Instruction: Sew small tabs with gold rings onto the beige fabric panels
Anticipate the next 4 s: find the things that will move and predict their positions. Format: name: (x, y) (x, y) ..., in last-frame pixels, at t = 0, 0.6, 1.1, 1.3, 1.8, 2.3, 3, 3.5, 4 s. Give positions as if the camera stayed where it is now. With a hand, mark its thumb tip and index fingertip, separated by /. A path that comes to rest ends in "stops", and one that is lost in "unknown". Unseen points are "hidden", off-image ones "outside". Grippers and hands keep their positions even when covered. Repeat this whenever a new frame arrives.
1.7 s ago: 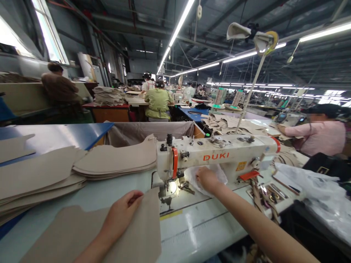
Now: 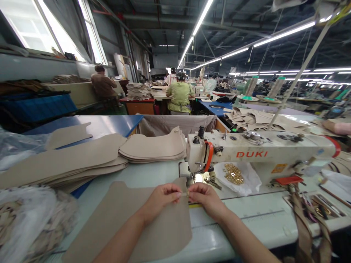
beige fabric panel: (133, 221) (133, 221) (133, 221) (133, 221) (133, 221) (133, 221) (133, 221) (133, 221) (136, 236)
small beige fabric tab: (184, 194) (184, 195) (181, 195) (181, 198) (180, 200) (183, 195) (183, 194) (185, 195) (184, 193)
small gold ring: (188, 194) (187, 195) (184, 194) (183, 197) (181, 200) (184, 194) (182, 193) (182, 195) (181, 192)
left hand: (181, 195)/(181, 196) (183, 197)/(181, 197) (186, 196)/(184, 196) (185, 199)/(181, 199) (180, 203)/(179, 201) (182, 197)/(180, 196) (183, 196)/(180, 195) (177, 187)/(179, 186) (177, 196)/(181, 195)
right hand: (188, 195)/(189, 193) (187, 196)/(186, 195) (184, 195)/(186, 195) (183, 197)/(185, 198) (184, 202)/(184, 206) (187, 196)/(187, 201) (186, 195)/(186, 199) stops

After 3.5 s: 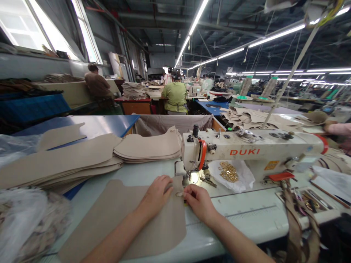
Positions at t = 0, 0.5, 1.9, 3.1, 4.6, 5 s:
beige fabric panel: (129, 218) (129, 233) (131, 236) (131, 234) (133, 229) (133, 225)
left hand: (172, 186)/(174, 185) (172, 195)/(176, 194) (181, 193)/(183, 198) (181, 192)/(183, 197) (183, 190)/(184, 196) (183, 190)/(184, 196)
right hand: (184, 195)/(184, 199) (183, 194)/(184, 197) (188, 196)/(187, 197) (187, 210)/(187, 209) (184, 216)/(184, 215) (186, 217)/(185, 215)

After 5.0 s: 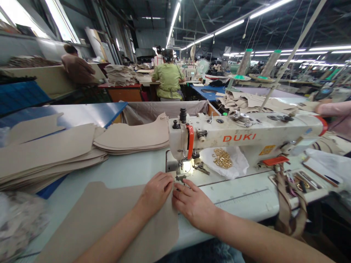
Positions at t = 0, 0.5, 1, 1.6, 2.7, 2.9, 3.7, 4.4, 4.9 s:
beige fabric panel: (115, 222) (115, 223) (112, 228) (113, 227) (133, 200) (133, 199) (133, 199) (133, 201) (135, 198)
left hand: (172, 181)/(174, 186) (172, 181)/(174, 186) (172, 182)/(174, 187) (170, 184)/(174, 185) (180, 168)/(183, 171) (181, 168)/(183, 170) (181, 167)/(183, 169) (177, 173)/(182, 171) (177, 171)/(182, 170)
right hand: (176, 207)/(175, 205) (175, 203)/(173, 201) (175, 196)/(171, 192) (174, 195)/(174, 194) (183, 178)/(182, 177) (183, 178)/(182, 177) (183, 177)/(182, 176) (182, 182)/(181, 181) (182, 180)/(181, 179)

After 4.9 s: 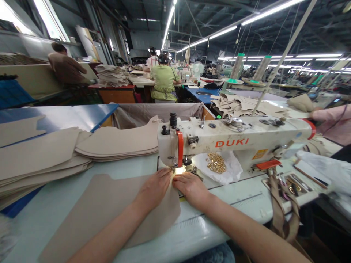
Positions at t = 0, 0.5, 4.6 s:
beige fabric panel: (120, 211) (119, 213) (130, 144)
beige fabric panel: (15, 131) (15, 131) outside

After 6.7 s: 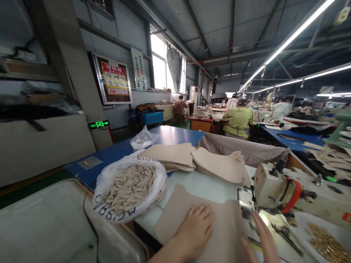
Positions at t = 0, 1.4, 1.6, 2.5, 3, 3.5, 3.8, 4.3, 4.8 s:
beige fabric panel: (202, 225) (203, 204) stops
small beige fabric tab: hidden (150, 170) (166, 175) (217, 190) (219, 200) (221, 195) (223, 191) (235, 209) (233, 212)
small gold ring: hidden hidden hidden hidden hidden hidden (315, 235) (259, 220) (247, 210)
left hand: (214, 229)/(219, 214) (154, 177)/(157, 174) (209, 217)/(215, 218) (234, 190)/(231, 191) (234, 194)/(232, 195) (234, 192)/(233, 194) (236, 193)/(235, 195) (243, 208)/(241, 210) (242, 208)/(240, 210)
right hand: (240, 237)/(241, 214) (213, 242)/(214, 216) (227, 230)/(223, 213) (288, 231)/(279, 228) (310, 223)/(300, 215) (317, 224)/(307, 221) (309, 230)/(308, 229) (261, 221)/(261, 222) (249, 211)/(246, 210)

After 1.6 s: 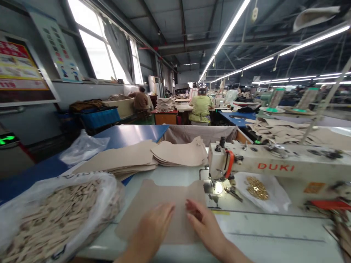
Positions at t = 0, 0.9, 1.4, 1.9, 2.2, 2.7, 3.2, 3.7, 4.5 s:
small beige fabric tab: (124, 184) (186, 179) (189, 187) (190, 182) (191, 178) (203, 188) (202, 192) (201, 195) (197, 197)
small gold ring: hidden hidden hidden hidden (247, 188) (212, 195) (205, 189) (206, 190) (203, 191)
left hand: (169, 212)/(176, 211) (193, 176)/(192, 177) (195, 179)/(194, 180) (194, 178)/(194, 179) (195, 178)/(196, 180) (201, 189)/(201, 191) (200, 189)/(200, 192) (202, 191)/(201, 192) (205, 190)/(203, 191)
right hand: (188, 216)/(185, 201) (233, 193)/(227, 194) (247, 180)/(242, 176) (250, 179)/(245, 179) (243, 187)/(244, 186) (213, 195)/(214, 195) (205, 190)/(204, 189) (207, 190)/(206, 189) (203, 190)/(204, 193)

